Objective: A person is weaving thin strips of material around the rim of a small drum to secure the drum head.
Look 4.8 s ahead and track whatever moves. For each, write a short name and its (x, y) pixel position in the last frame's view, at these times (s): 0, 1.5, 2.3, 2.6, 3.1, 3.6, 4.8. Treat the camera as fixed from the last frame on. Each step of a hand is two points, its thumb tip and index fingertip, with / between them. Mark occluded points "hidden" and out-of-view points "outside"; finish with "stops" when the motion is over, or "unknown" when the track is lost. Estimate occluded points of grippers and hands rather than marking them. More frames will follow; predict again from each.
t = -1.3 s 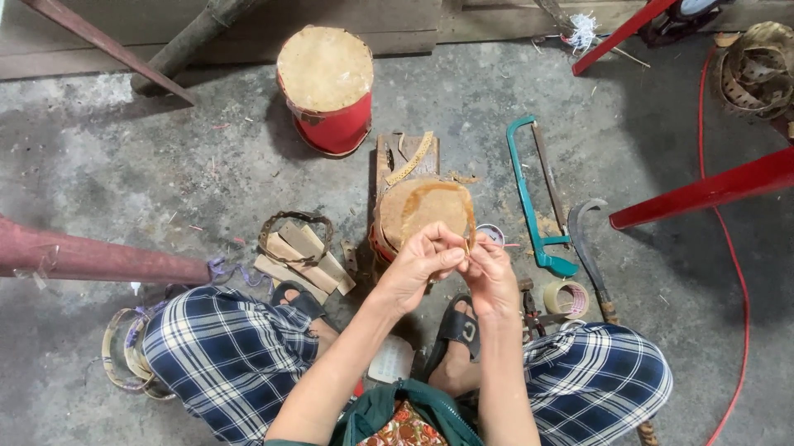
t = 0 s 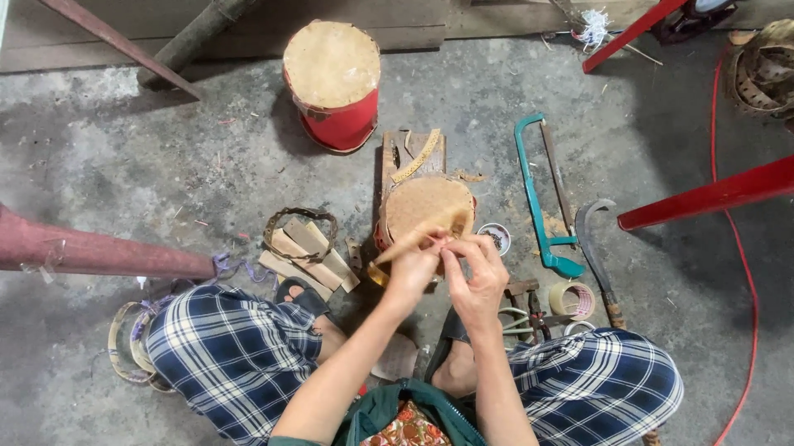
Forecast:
yellow patterned strip ring: (419, 243) (431, 250) (438, 270) (407, 242) (392, 233) (400, 235) (412, 252)
left hand: (447, 243)/(449, 233) (466, 281)/(463, 275) (450, 255)/(458, 256) (449, 241)/(441, 235) (432, 229)/(427, 231) (444, 230)/(438, 234) (459, 244)/(450, 243)
right hand: (445, 247)/(442, 248) (469, 256)/(469, 255) (435, 256)/(438, 253) (459, 247)/(453, 247) (483, 244)/(483, 235) (453, 250)/(452, 248) (471, 250)/(477, 244)

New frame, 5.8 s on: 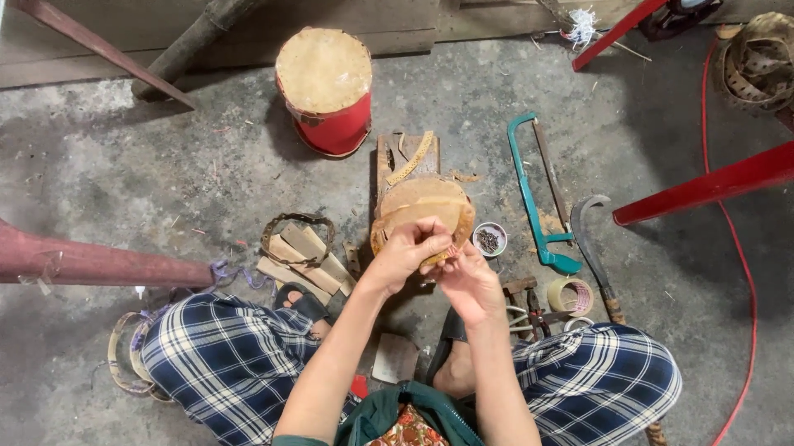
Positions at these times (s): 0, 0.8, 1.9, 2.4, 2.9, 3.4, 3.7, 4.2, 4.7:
yellow patterned strip ring: (423, 230) (457, 198) (441, 244) (438, 224) (430, 218) (430, 216) stops
left hand: (453, 236)/(450, 241) (451, 240)/(453, 240) (420, 217)/(399, 193) (406, 197)/(412, 193) (401, 195)/(401, 184) (407, 187)/(403, 181) (407, 176)/(405, 177) (406, 192)/(408, 170) (400, 188)/(395, 193)
right hand: (458, 250)/(453, 243) (457, 243)/(458, 238) (477, 242)/(484, 234) (482, 222)/(482, 216) (464, 209)/(470, 203) (469, 206)/(471, 198) (471, 205)/(473, 197) (464, 202)/(464, 187) (446, 220)/(459, 186)

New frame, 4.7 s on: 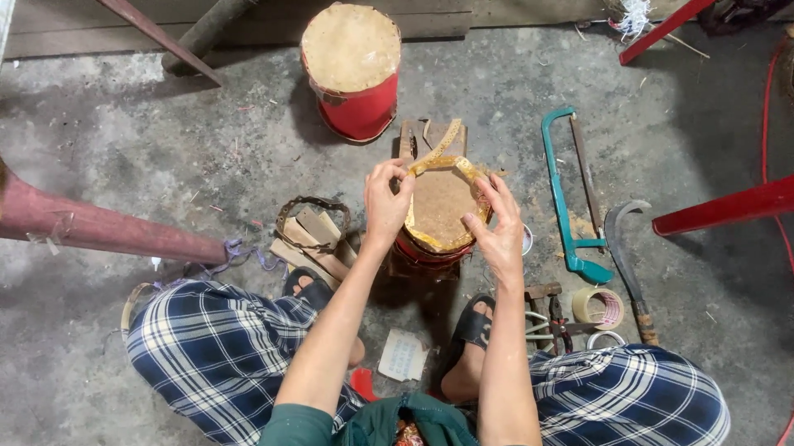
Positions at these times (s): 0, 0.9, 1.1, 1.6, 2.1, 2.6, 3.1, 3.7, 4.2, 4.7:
yellow patterned strip ring: (445, 203) (446, 204) (447, 204) (447, 198) (499, 236) (492, 256) (472, 251) (465, 242) (476, 238) (448, 223)
left hand: (414, 178)/(409, 184) (415, 182)/(424, 159) (417, 181)/(409, 147) (420, 228)/(423, 222) (442, 240)/(452, 240) (451, 254)/(453, 272) (415, 215)/(425, 221) (410, 214)/(422, 214) (447, 230)/(457, 241) (406, 214)/(424, 228)
right hand: (461, 216)/(477, 179) (441, 246)/(475, 175) (441, 246)/(475, 175) (445, 238)/(484, 171) (453, 223)/(447, 220) (466, 223)/(456, 249) (457, 238)/(463, 212) (505, 229)/(474, 219) (491, 219)/(476, 207) (494, 210)/(500, 201)

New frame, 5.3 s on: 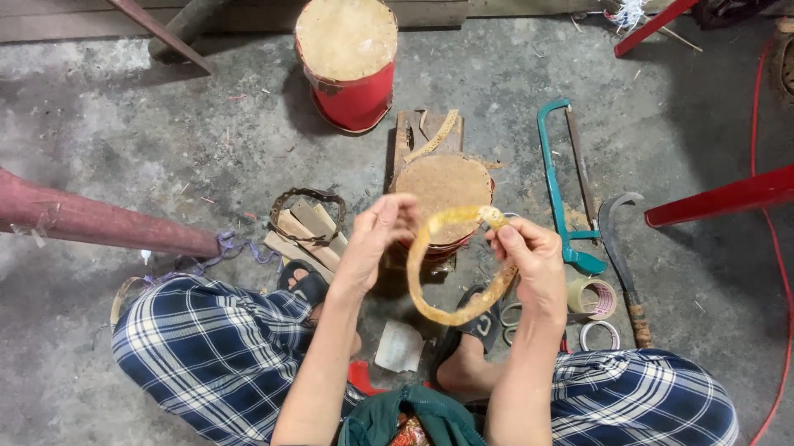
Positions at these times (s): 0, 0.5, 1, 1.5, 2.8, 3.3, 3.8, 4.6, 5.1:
yellow patterned strip ring: (463, 264) (448, 230) (450, 202) (446, 189) (442, 192) (443, 188) (446, 188) (453, 183) (463, 188)
left hand: (398, 196)/(417, 194) (424, 178)/(429, 192) (427, 154)/(423, 165) (427, 151)/(421, 150) (412, 158)/(425, 150) (437, 157)/(436, 159) (464, 230)/(443, 216) (438, 229)/(432, 224) (451, 225)/(452, 226)
right hand: (500, 227)/(491, 235) (501, 209)/(496, 204) (496, 188)/(504, 180) (489, 178)/(489, 170) (490, 177)/(477, 159) (477, 182)/(480, 158) (477, 185)/(483, 161) (494, 180)/(513, 152) (512, 199)/(532, 183)

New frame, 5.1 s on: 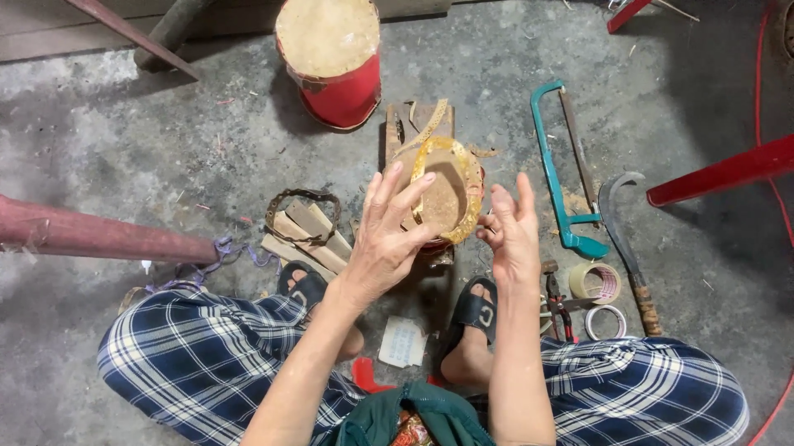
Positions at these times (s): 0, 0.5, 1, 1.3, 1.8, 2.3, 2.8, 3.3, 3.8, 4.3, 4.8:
yellow patterned strip ring: (445, 191) (493, 171) (394, 164) (445, 186) (465, 233) (452, 249) (452, 305) (453, 309) (453, 310) (454, 313) (451, 284)
scissors with pale handles: (546, 312) (546, 312) (546, 312) (534, 302) (561, 303) (486, 281) (457, 279) stops
left hand: (436, 229)/(437, 230) (459, 240)/(435, 198) (349, 173)/(355, 162) (395, 188)/(406, 176) (419, 197)/(417, 191) (423, 204)/(426, 195) (441, 245)/(449, 234) (442, 247)/(449, 242) (442, 247)/(453, 242) (444, 247)/(454, 244) (426, 223)/(436, 214)
right hand: (501, 197)/(523, 178) (487, 203)/(491, 201) (611, 237)/(614, 240) (535, 300)/(538, 314) (552, 304)/(561, 307) (479, 309)/(493, 278) (447, 317)/(462, 275) (448, 319)/(458, 285) (449, 299)/(460, 298) (449, 302)/(461, 308) (442, 324)/(467, 285)

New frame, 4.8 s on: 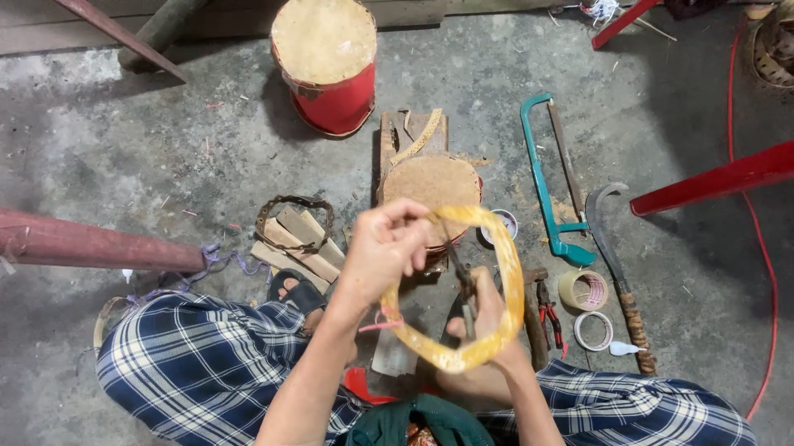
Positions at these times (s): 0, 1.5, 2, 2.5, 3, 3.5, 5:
yellow patterned strip ring: (453, 289) (458, 249) (466, 263) (466, 259) (441, 200) stops
scissors with pale handles: (464, 285) (525, 334) stops
left hand: (427, 229)/(437, 220) (419, 212)/(426, 221) (428, 227)/(426, 247) (426, 229)/(430, 237) (408, 166)/(410, 159) (401, 165)/(406, 163) (421, 198)/(407, 181)
right hand: (442, 329)/(463, 290) (500, 213)/(490, 225) (503, 229)/(500, 250) (501, 224)/(501, 247) (487, 178)/(491, 168) (479, 176)/(481, 167) (478, 172)/(476, 166)

